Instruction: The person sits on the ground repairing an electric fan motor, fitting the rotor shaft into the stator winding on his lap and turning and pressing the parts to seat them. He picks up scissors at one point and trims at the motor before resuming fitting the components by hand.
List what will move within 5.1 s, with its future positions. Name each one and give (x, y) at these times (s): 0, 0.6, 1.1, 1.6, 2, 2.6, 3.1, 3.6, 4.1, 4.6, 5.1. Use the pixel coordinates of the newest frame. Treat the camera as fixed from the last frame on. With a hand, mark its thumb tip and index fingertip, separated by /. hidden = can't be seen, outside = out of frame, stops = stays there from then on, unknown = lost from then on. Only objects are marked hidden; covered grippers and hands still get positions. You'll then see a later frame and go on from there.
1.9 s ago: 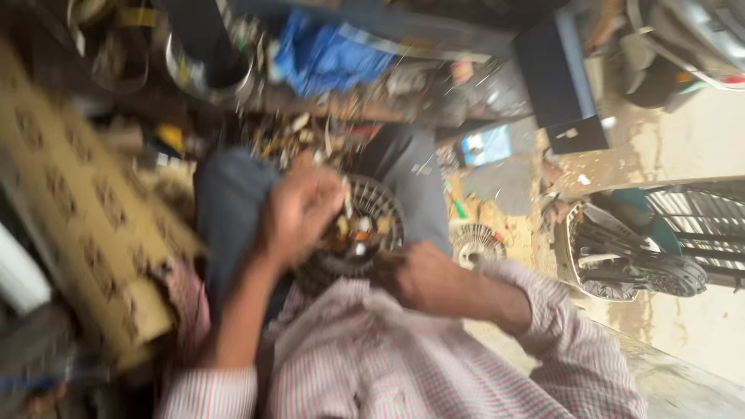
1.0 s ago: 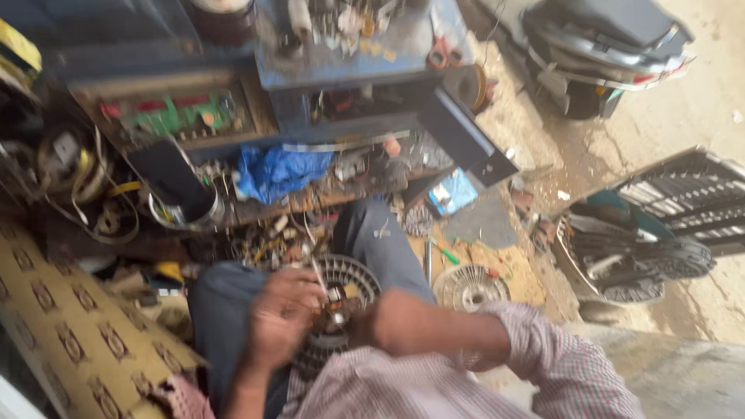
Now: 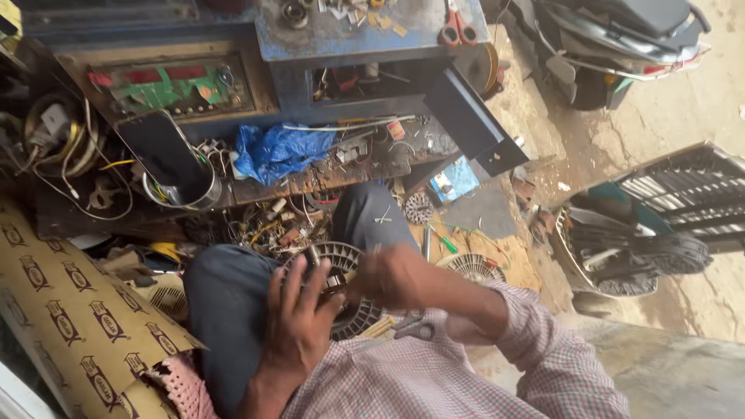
fan motor stator with shaft: (333, 286) (323, 293) (327, 290) (327, 297) (332, 287) (323, 296) (313, 292) (326, 287) (321, 288) (322, 293) (326, 289)
left hand: (328, 306)/(330, 295) (331, 271)/(330, 262) (336, 243)/(317, 243) (350, 308)/(344, 283) (353, 297)/(347, 301) (333, 276)/(332, 268) (319, 278)/(319, 278) (337, 302)/(335, 291) (333, 278)/(316, 251) (326, 259)/(325, 256) (331, 248)/(316, 248)
right hand: (368, 295)/(358, 292) (349, 305)/(346, 295) (337, 227)/(335, 225) (368, 265)/(365, 254) (386, 224)/(394, 219) (361, 312)/(348, 315) (331, 226)/(335, 221) (360, 256)/(363, 253) (371, 295)/(373, 294) (374, 309)/(363, 310) (353, 243)/(351, 239)

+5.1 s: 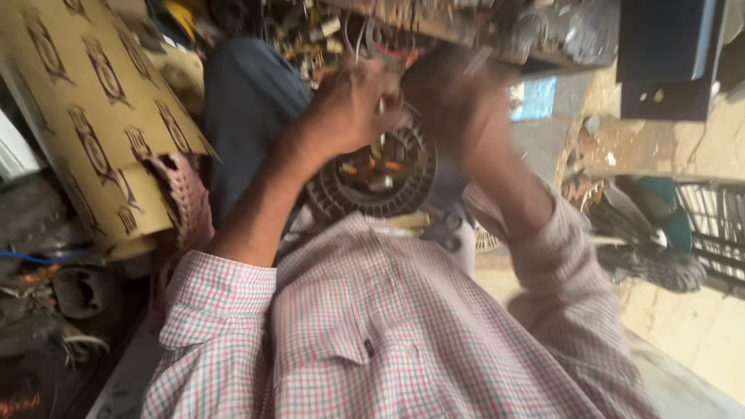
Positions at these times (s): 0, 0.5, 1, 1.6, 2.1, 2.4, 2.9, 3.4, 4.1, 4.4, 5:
fan motor stator with shaft: (377, 161) (384, 167) (391, 164) (392, 162) (385, 162) stops
thin copper wire: hidden hidden hidden hidden hidden (413, 113) hidden hidden hidden hidden (428, 95)
left hand: (404, 116)/(385, 107) (387, 117)/(383, 107) (384, 184)/(380, 183) (387, 187)/(377, 181) (396, 192)/(385, 198) (396, 178)/(390, 175) (396, 183)/(383, 185) (402, 109)/(409, 107) (396, 168)/(386, 171) (408, 112)/(393, 106) (385, 189)/(376, 187)
right hand: (423, 121)/(423, 115) (438, 89)/(428, 91) (424, 141)/(428, 138) (423, 143)/(431, 134) (470, 176)/(477, 161) (433, 78)/(436, 84) (445, 143)/(448, 140) (425, 208)/(414, 203) (438, 178)/(431, 172) (423, 89)/(423, 87) (431, 170)/(435, 160)

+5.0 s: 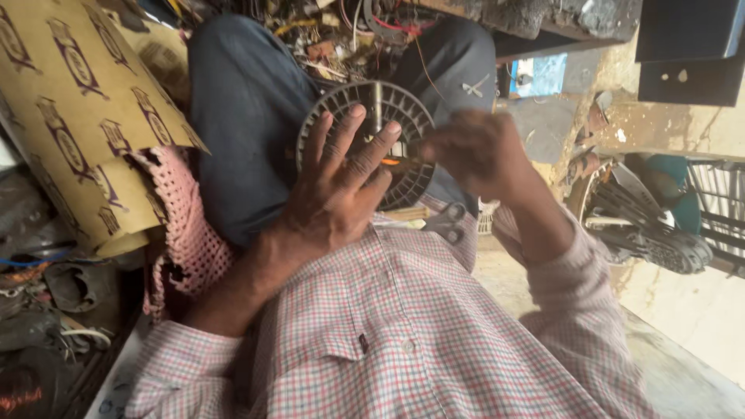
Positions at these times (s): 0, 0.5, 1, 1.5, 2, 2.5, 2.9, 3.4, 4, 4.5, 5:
thin copper wire: (428, 77) hidden hidden hidden hidden hidden hidden (398, 132) hidden hidden hidden
left hand: (381, 181)/(372, 178) (389, 109)/(388, 105) (413, 100)/(395, 85) (389, 121)/(387, 115) (387, 179)/(379, 172) (382, 122)/(370, 113) (396, 169)/(404, 162) (389, 181)/(372, 145) (373, 170)/(380, 158) (374, 168)/(374, 156) (383, 150)/(384, 138)
right hand: (432, 158)/(435, 148) (404, 210)/(398, 202) (418, 83)/(419, 82) (434, 78)/(436, 73) (424, 122)/(427, 113) (420, 111)/(429, 104) (445, 233)/(440, 220) (436, 108)/(466, 88) (406, 176)/(416, 165) (395, 177)/(401, 161) (406, 143)/(393, 124)

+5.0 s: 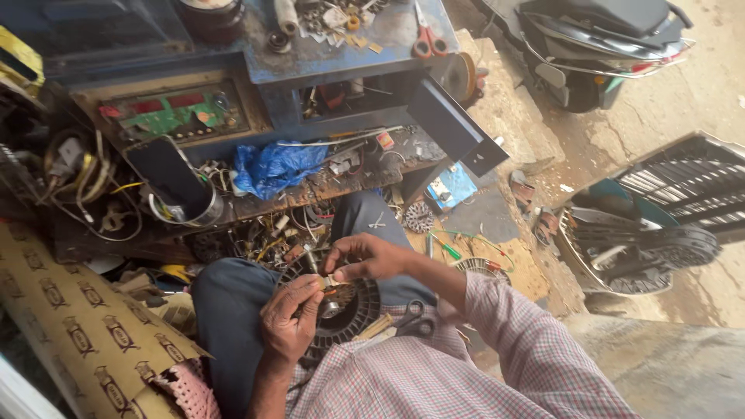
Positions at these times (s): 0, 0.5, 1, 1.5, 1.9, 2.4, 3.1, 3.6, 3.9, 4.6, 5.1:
thin copper wire: hidden hidden hidden hidden hidden hidden (337, 265) hidden hidden hidden (351, 281)
left hand: (319, 289)/(314, 282) (318, 293)/(313, 284) (318, 262)/(315, 261) (330, 255)/(315, 251) (330, 306)/(328, 301) (318, 276)/(312, 273) (332, 297)/(325, 299) (327, 296)/(321, 294) (327, 261)/(319, 260) (323, 252)/(314, 249) (337, 317)/(337, 306)
right hand: (338, 279)/(326, 272) (339, 281)/(334, 283) (364, 326)/(358, 320) (336, 227)/(332, 232) (364, 266)/(367, 258) (359, 312)/(343, 309) (344, 227)/(344, 225) (393, 285)/(404, 281) (340, 240)/(335, 239) (335, 243)/(332, 238) (362, 263)/(365, 254)

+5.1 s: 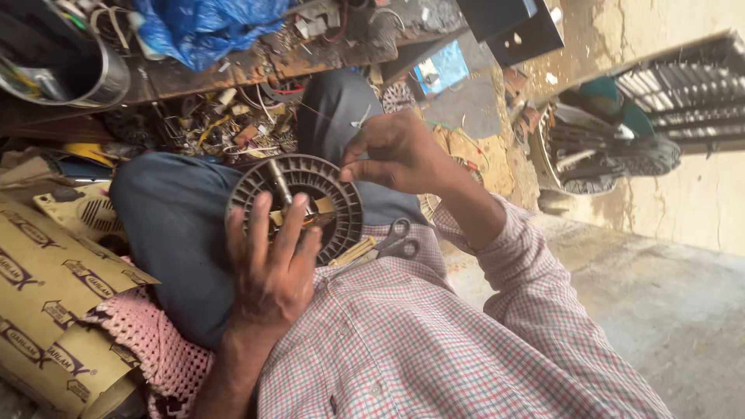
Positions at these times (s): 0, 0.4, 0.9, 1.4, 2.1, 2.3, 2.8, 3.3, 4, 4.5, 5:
fan motor stator with shaft: (296, 215) (298, 223) (302, 223) (300, 219) (286, 215) (294, 216) (292, 221) (292, 221) (282, 223) (283, 225) (297, 238)
thin copper wire: (335, 207) (324, 223) hidden hidden hidden hidden hidden hidden hidden hidden hidden
left hand: (312, 241)/(313, 229) (305, 257)/(309, 243) (295, 249)/(276, 230) (291, 227)/(282, 222) (264, 206)/(268, 195) (287, 242)/(297, 233) (281, 251)/(268, 238) (217, 200)/(211, 191) (300, 150)/(279, 161) (298, 149)/(278, 161) (311, 164)/(289, 175)
right hand: (347, 179)/(352, 166) (323, 205)/(323, 195) (314, 155)/(309, 123) (317, 214)/(309, 203) (303, 260)/(316, 252) (326, 259)/(325, 253) (305, 173)/(302, 155) (371, 173)/(390, 134) (367, 183)/(388, 139) (366, 179)/(387, 137) (379, 190)/(408, 141)

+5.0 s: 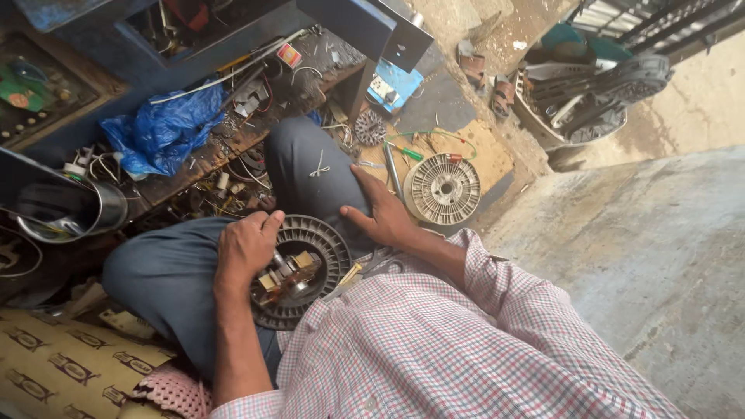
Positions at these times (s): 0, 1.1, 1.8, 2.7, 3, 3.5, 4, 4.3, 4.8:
fan motor stator with shaft: (289, 276) (279, 267) (273, 262) (278, 269) (276, 267) (273, 265) (272, 258) (262, 267) (252, 268)
left hand: (281, 210)/(270, 226) (268, 207)/(258, 224) (249, 202)/(243, 217) (245, 208)/(246, 217) (245, 205)/(244, 220) (229, 203)/(231, 198) (277, 272)/(265, 268) (254, 257)/(247, 256) (267, 267)/(256, 255)
right hand: (341, 210)/(352, 160) (325, 208)/(336, 156) (327, 205)/(339, 153) (326, 205)/(338, 153) (326, 204)/(338, 152) (330, 203)/(342, 153) (290, 245)/(273, 244) (298, 226)/(294, 221) (338, 230)/(325, 229)

